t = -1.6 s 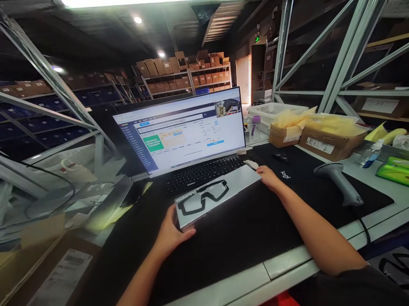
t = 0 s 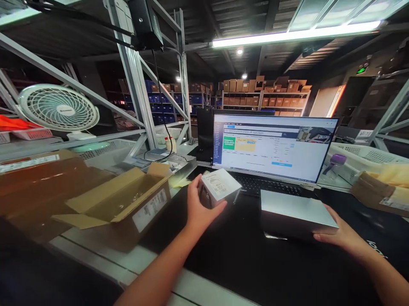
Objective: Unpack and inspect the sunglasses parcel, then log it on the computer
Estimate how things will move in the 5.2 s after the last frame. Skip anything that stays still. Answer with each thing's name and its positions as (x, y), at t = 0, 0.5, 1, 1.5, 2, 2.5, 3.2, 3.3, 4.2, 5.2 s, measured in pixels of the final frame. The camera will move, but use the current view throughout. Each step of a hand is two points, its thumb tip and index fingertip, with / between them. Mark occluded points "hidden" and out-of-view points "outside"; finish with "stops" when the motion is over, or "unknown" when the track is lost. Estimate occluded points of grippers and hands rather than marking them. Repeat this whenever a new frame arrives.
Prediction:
silver box sleeve with sunglasses print: (220, 189) (209, 191) (205, 190) stops
silver inner box tray: (295, 215) (276, 235) (264, 261) (272, 259) (277, 267) (274, 266) (260, 237) (257, 230) (256, 228) (255, 214)
small flat white packet: (275, 236) (275, 236) (275, 236) (285, 243) (282, 236) (272, 235) (307, 217) (305, 214) (332, 222) (332, 222)
black glasses case: hidden hidden (279, 207) (279, 207) (279, 207) (279, 207) (279, 207) (279, 207) (279, 207) (296, 214)
left hand: (223, 201)/(201, 176) (201, 185)/(201, 173) (221, 209)/(221, 195) (260, 287)/(245, 273) (259, 281)/(246, 287) (260, 282)/(245, 283) (253, 252)/(242, 261) (252, 245)/(241, 253) (251, 245)/(240, 250) (252, 231)/(244, 233)
right hand: (314, 231)/(316, 203) (312, 260)/(306, 263) outside (304, 238)/(284, 231) (289, 239)/(290, 245) (283, 234)/(282, 236) (309, 207)/(307, 214) (310, 205)/(308, 213) (304, 237)/(299, 201) (313, 205)/(310, 216)

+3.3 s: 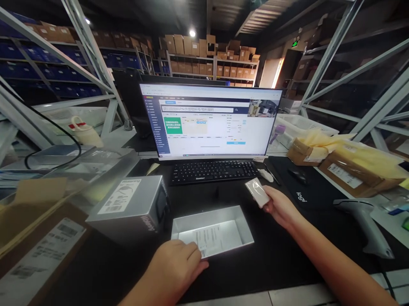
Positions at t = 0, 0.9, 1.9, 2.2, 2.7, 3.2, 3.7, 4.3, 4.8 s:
silver inner box tray: (212, 232) (212, 228) (212, 213) (205, 211) (221, 230) (228, 241) (222, 243) (213, 222) (219, 224)
small flat white packet: (257, 192) (277, 192) stops
black glasses case: (233, 193) (233, 193) (250, 193) (245, 189) stops
clear lens insert frame: hidden (258, 211) (258, 211) (258, 211) (270, 191) (239, 244) (261, 229) (284, 212) (286, 211)
left hand: (206, 256)/(195, 269) (207, 254)/(194, 265) (207, 236)/(199, 239) (203, 232)/(193, 238) (210, 255)/(207, 262) (217, 269)/(213, 275) (215, 278)/(216, 277) (209, 246)/(205, 253) (213, 246)/(201, 249)
right hand: (261, 186)/(259, 192) (257, 213)/(252, 180) (263, 181)/(261, 189) (265, 202)/(276, 209) (276, 196)/(279, 198) (256, 209)/(255, 211) (240, 249)/(231, 246) (285, 206)/(285, 205) (248, 192)/(243, 180)

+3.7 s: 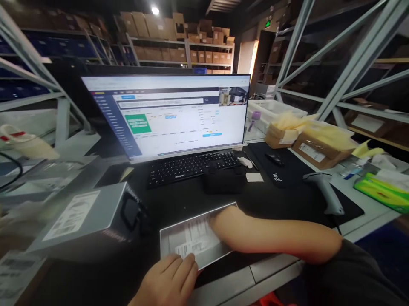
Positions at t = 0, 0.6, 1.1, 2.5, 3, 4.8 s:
silver inner box tray: (199, 237) (191, 219) (200, 216) (198, 182) stops
black glasses case: (224, 180) (224, 180) (223, 178) (225, 205) (213, 195) (192, 247)
clear lens insert frame: (237, 216) (257, 196) (250, 198) stops
left hand: (194, 271)/(197, 269) (187, 243)/(184, 250) (193, 242)/(182, 246) (223, 239)/(216, 182) (210, 205)/(198, 172) (192, 271)/(183, 253)
right hand: (223, 236)/(216, 235) (262, 189)/(262, 188) (228, 182)/(223, 171) (238, 185)/(225, 176) (232, 207)/(243, 215) unknown

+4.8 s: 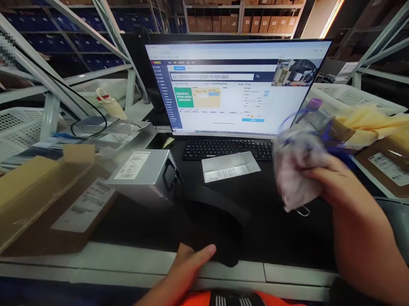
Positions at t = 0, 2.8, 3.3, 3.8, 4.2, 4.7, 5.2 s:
grey pouch with blue drawstring: hidden hidden hidden hidden (221, 170) (226, 182) (241, 185)

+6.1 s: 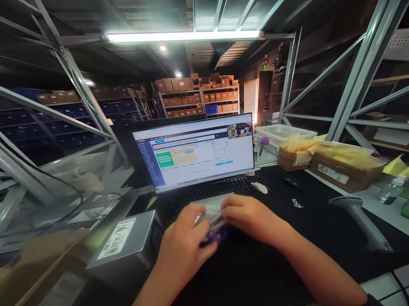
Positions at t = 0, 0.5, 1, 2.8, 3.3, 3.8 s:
grey pouch with blue drawstring: (213, 220) (210, 214) (214, 212) (222, 206) (221, 209) (205, 234)
left hand: (205, 233)/(205, 233) (192, 223)/(205, 220) (211, 229)/(205, 206) (183, 204)/(191, 195) (191, 215)/(201, 221) (178, 257)/(193, 230)
right hand: (224, 218)/(224, 222) (226, 213)/(219, 215) (231, 206)/(222, 210) unknown

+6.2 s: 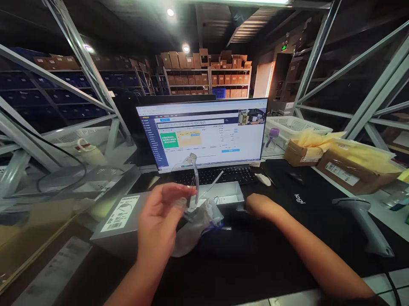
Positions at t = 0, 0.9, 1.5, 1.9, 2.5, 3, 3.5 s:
grey pouch with blue drawstring: (195, 226) (207, 219) (208, 215) (207, 213) (207, 213) (197, 224) (191, 230)
spare lens in white wrapper: (265, 201) (253, 214) (253, 214) (253, 214) (253, 214) hidden hidden
curved lens in clear wrap: (195, 178) (215, 187) (231, 183) (231, 183) (231, 183) hidden hidden
curved lens in white tissue: hidden hidden (255, 165) (260, 177) (258, 162) (219, 182) (212, 204)
left hand: (186, 196)/(180, 188) (207, 206)/(210, 193) (203, 215)/(214, 194) (202, 213)/(212, 194) (200, 212)/(210, 193) (198, 197)/(193, 197) (198, 206)/(198, 198)

